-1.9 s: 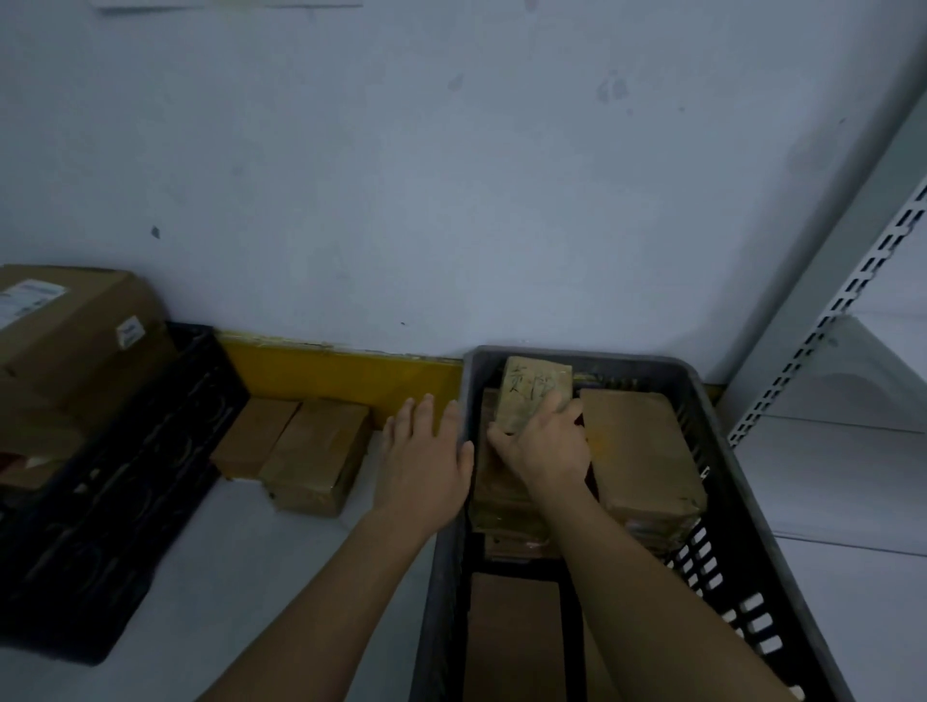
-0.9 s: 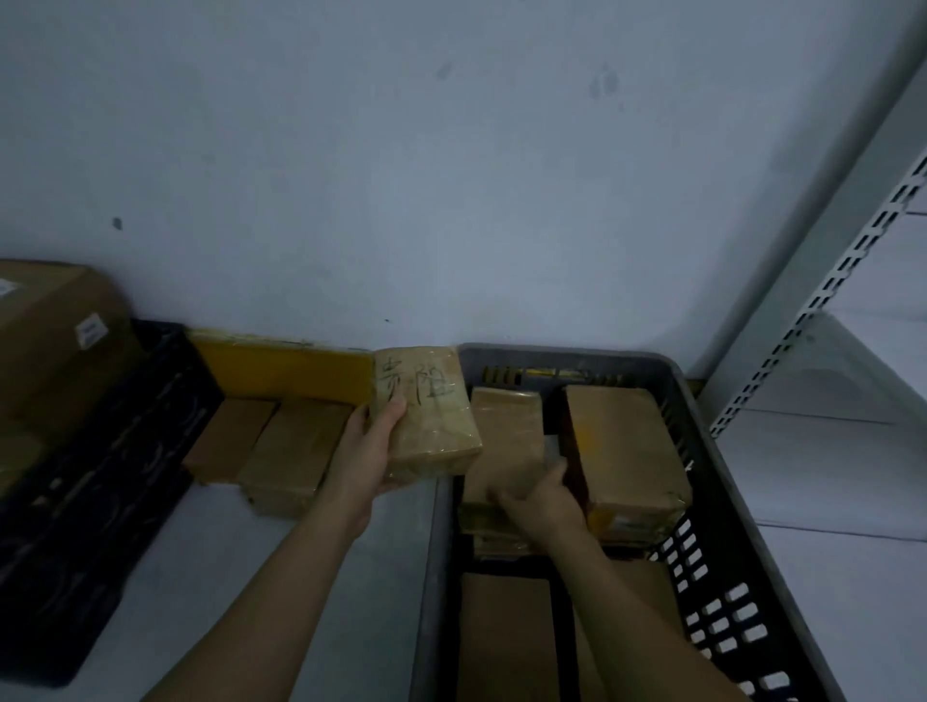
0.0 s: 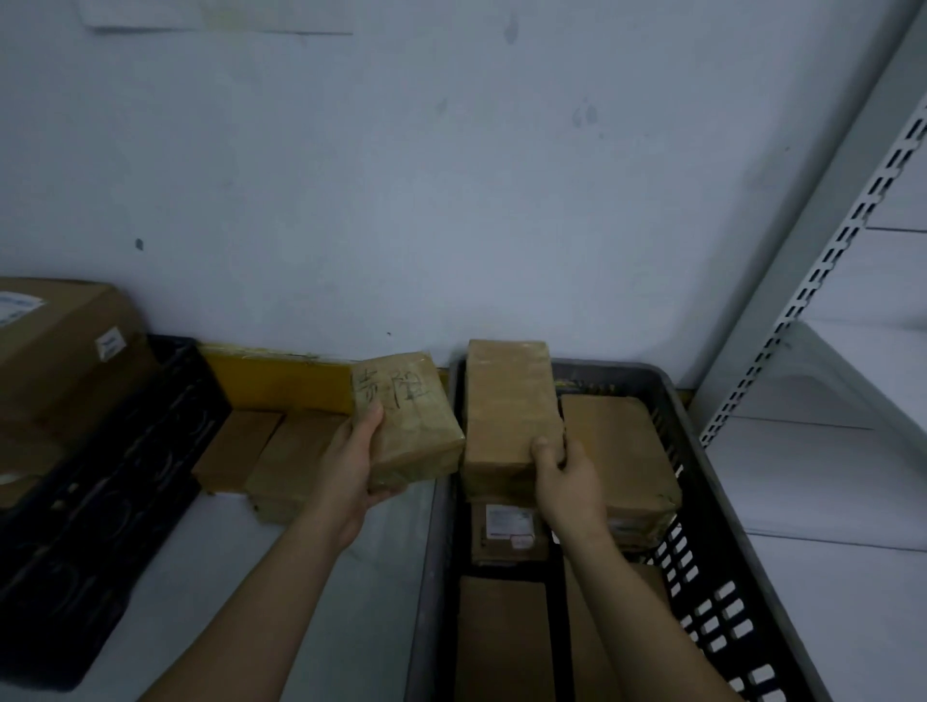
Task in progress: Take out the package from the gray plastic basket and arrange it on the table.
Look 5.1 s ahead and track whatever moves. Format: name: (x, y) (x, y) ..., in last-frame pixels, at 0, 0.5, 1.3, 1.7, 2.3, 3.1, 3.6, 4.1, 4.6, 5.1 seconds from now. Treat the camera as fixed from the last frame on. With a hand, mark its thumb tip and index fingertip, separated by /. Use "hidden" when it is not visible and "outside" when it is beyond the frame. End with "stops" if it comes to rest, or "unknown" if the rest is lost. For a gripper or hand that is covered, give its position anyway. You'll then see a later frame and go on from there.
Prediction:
small taped parcel with handwriting: (406, 417) (284, 449) (203, 537) (226, 548) (216, 525) (186, 533) stops
long taped brown box: (511, 417) (403, 348) (361, 473) (369, 466) (368, 456) (362, 461) stops
plain brown cardboard box: (504, 640) (504, 640) (504, 640) (504, 640) (504, 640) (504, 640) (504, 640) (504, 640) (508, 671) (520, 664)
left hand: (380, 407)/(382, 412) (235, 447)/(249, 433) (153, 519)/(159, 519) (182, 541)/(178, 530) (222, 549)/(202, 509) (264, 488)/(252, 445) (397, 482)/(386, 426) (496, 549)/(473, 473) (485, 536)/(466, 481) (510, 547)/(472, 472)
right hand: (543, 438)/(551, 436) (447, 391)/(464, 372) (384, 485)/(410, 461) (362, 498)/(408, 471) (340, 500)/(385, 463) (319, 474)/(365, 430) (483, 515)/(533, 479) (504, 620)/(504, 549) (522, 617)/(508, 585) (547, 569)/(538, 576)

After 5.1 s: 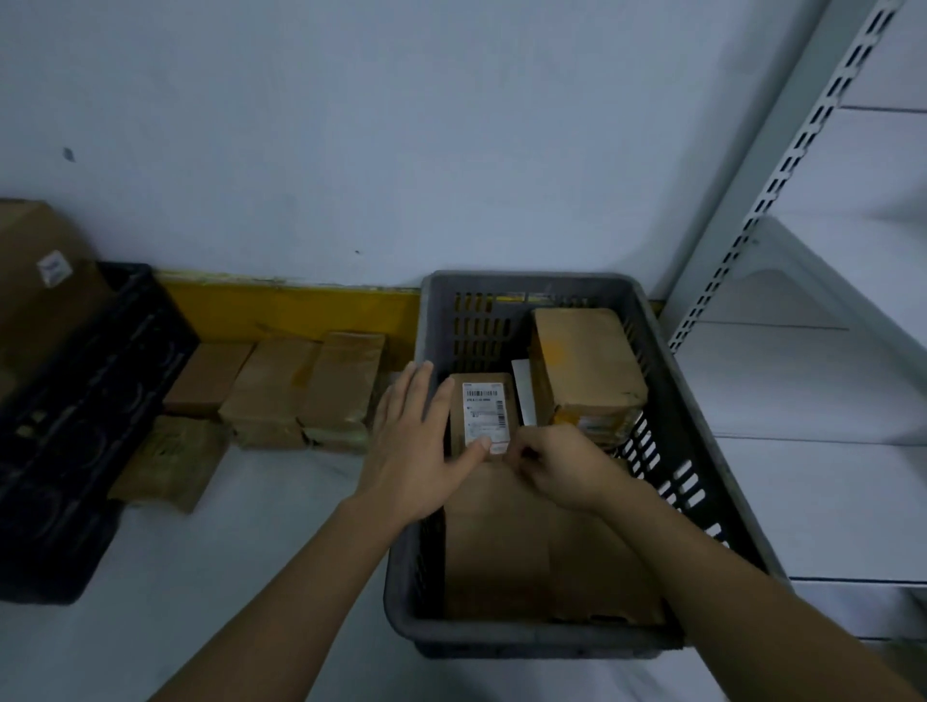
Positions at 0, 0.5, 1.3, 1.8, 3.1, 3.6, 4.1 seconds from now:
plain brown cardboard box: (497, 538) (526, 425) (512, 390) (520, 397) (165, 509) (246, 501) (243, 488)
flat brown mailer box: (603, 564) (603, 564) (603, 564) (594, 542) (295, 507) (333, 513) (335, 517)
left hand: (485, 441)/(449, 378) (512, 386)/(494, 336) (481, 352)/(452, 327) (488, 359)/(453, 337) (114, 468)/(130, 462) (225, 465)/(232, 461) (291, 499)/(255, 452)
right hand: (522, 463)/(514, 470) (580, 346)/(573, 342) (589, 532)/(578, 447) (611, 518)/(590, 437) (354, 461)/(350, 428) (359, 494)/(371, 461) (324, 516)/(375, 470)

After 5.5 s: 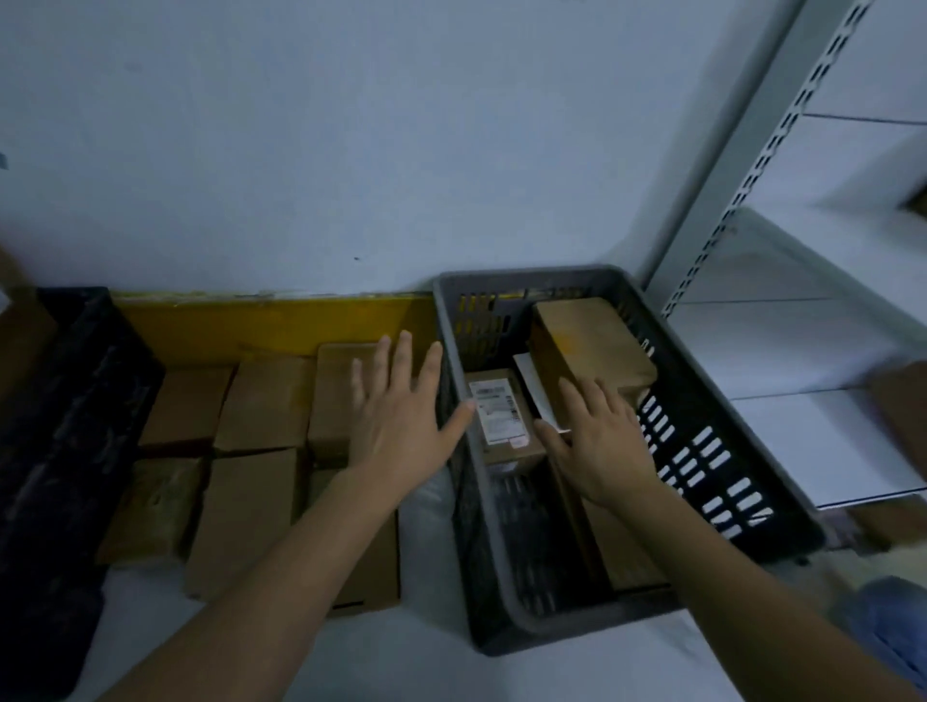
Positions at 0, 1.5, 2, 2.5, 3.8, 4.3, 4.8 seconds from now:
flat brown mailer box: (620, 538) (595, 383) (543, 372) (534, 375) (293, 440) (216, 512) (245, 503)
flat brown mailer box: hidden (623, 515) (623, 515) (613, 524) (521, 462) (343, 531) (346, 522)
left hand: (470, 399)/(433, 342) (567, 390)/(545, 377) (501, 373)/(483, 356) (494, 377)/(469, 357) (213, 461)/(194, 439) (137, 533)/(130, 512) (177, 519)/(167, 504)
right hand: (537, 420)/(564, 383) (639, 332)/(633, 300) (601, 470)/(594, 435) (594, 489)/(580, 442) (530, 350)/(538, 327) (397, 475)/(397, 435) (377, 515)/(394, 467)

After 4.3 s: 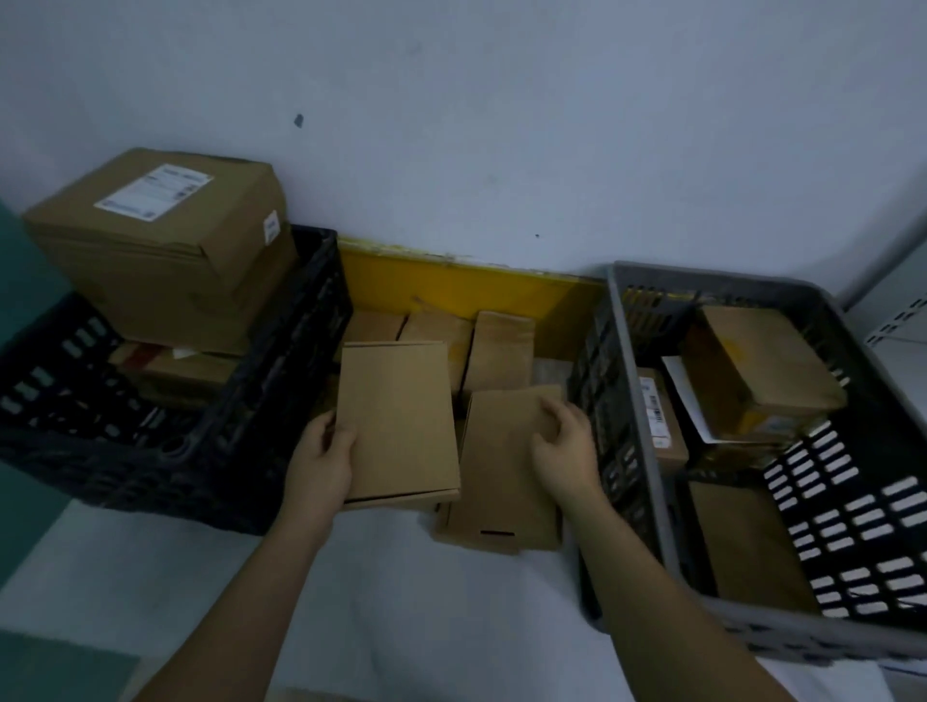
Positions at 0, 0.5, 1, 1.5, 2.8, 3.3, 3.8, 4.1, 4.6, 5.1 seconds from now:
flat brown mailer box: (398, 423) (407, 426) (429, 428) (461, 438) (480, 477) stops
flat brown mailer box: (507, 463) (486, 465) (489, 469) (481, 521) hidden hidden hidden hidden hidden hidden
flat brown mailer box: (747, 547) (747, 547) (747, 547) (747, 547) (747, 547) (747, 547) (747, 547) (760, 554) (818, 428) (725, 355)
left hand: (344, 421)/(335, 407) (361, 423)/(351, 411) (385, 421)/(381, 408) (417, 428)/(409, 409) (540, 406)/(514, 356) (687, 425)/(658, 366) (689, 442)/(656, 379) (687, 441)/(654, 383) (769, 434)/(741, 380) (676, 356)/(632, 320)
right hand: (539, 437)/(543, 402) (500, 472)/(521, 434) (504, 483)/(522, 463) (547, 435)/(568, 430) (595, 386)/(624, 352) (725, 509)/(711, 453) (710, 498)/(701, 473) (742, 517)/(713, 468) (830, 351)/(810, 329) (713, 396)/(762, 371)

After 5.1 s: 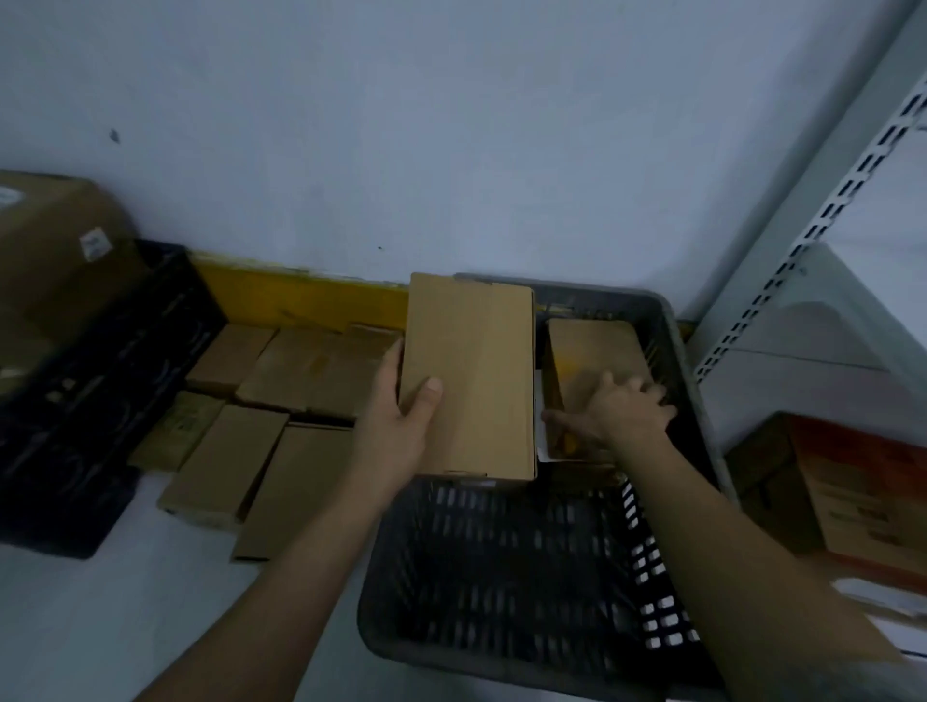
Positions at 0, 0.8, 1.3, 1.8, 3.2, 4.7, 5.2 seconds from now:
flat brown mailer box: (469, 378) (325, 405) (114, 399) (121, 357) (214, 363) (194, 353) (194, 353)
brown box with orange patch: (597, 384) (603, 381) (375, 283) (281, 329) (291, 340) (281, 348) (281, 348)
white envelope: (540, 420) (540, 420) (540, 420) (540, 420) (540, 420) (540, 420) (573, 409)
left hand: (435, 378)/(406, 339) (276, 423)/(250, 389) (54, 411)/(49, 390) (86, 373)/(73, 346) (223, 387)/(202, 355) (493, 416)/(478, 360) (503, 426)/(490, 371)
right hand: (542, 415)/(608, 387) (551, 405)/(602, 370) (305, 354)/(383, 294) (216, 353)/(286, 326) (217, 370)/(290, 344) (545, 449)/(599, 415) (539, 458)/(594, 422)

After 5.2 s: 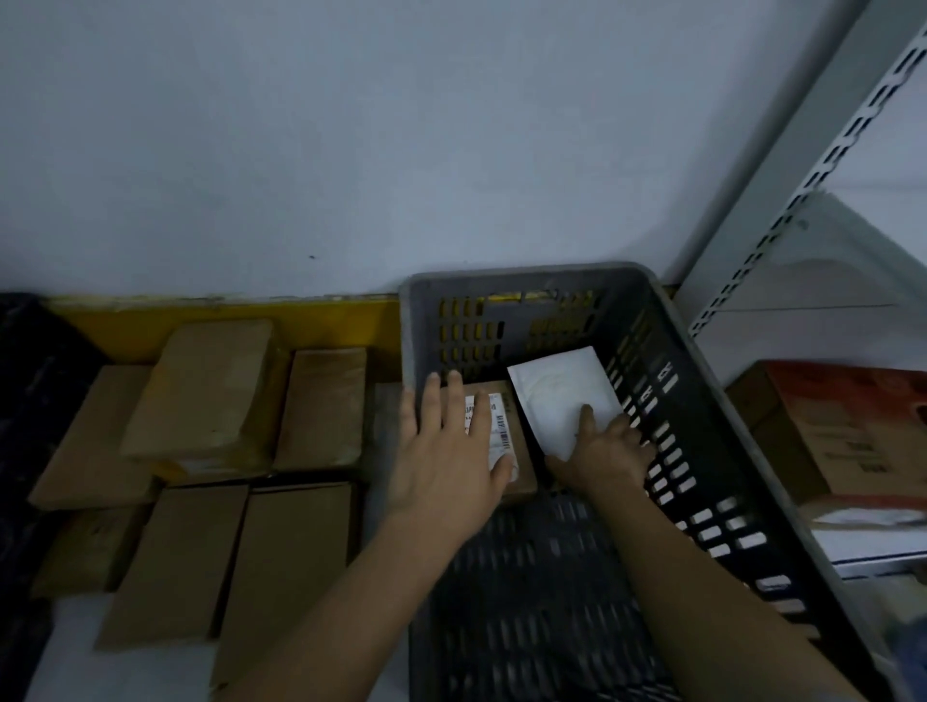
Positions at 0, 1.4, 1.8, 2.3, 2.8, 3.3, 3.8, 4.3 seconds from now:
white envelope: (569, 401) (501, 376) (444, 378) (203, 437) (50, 548) (87, 541) (110, 494) (125, 448)
box wrapped in glossy yellowish tape: hidden (578, 404) (576, 328) (432, 312) (305, 364) (322, 368) (319, 375) (309, 372)
left hand: (513, 451)/(483, 386) (455, 377)/(453, 371) (380, 394)/(381, 378) (111, 466)/(75, 423) outside (15, 587)/(17, 538) (144, 511)/(95, 473) (163, 450)/(126, 425)
right hand: (542, 459)/(589, 407) (533, 458)/(584, 396) (543, 384)/(594, 308) (409, 366)/(474, 285) (261, 385)/(343, 356) (270, 386)/(342, 363) (274, 400)/(338, 363) (278, 405)/(331, 361)

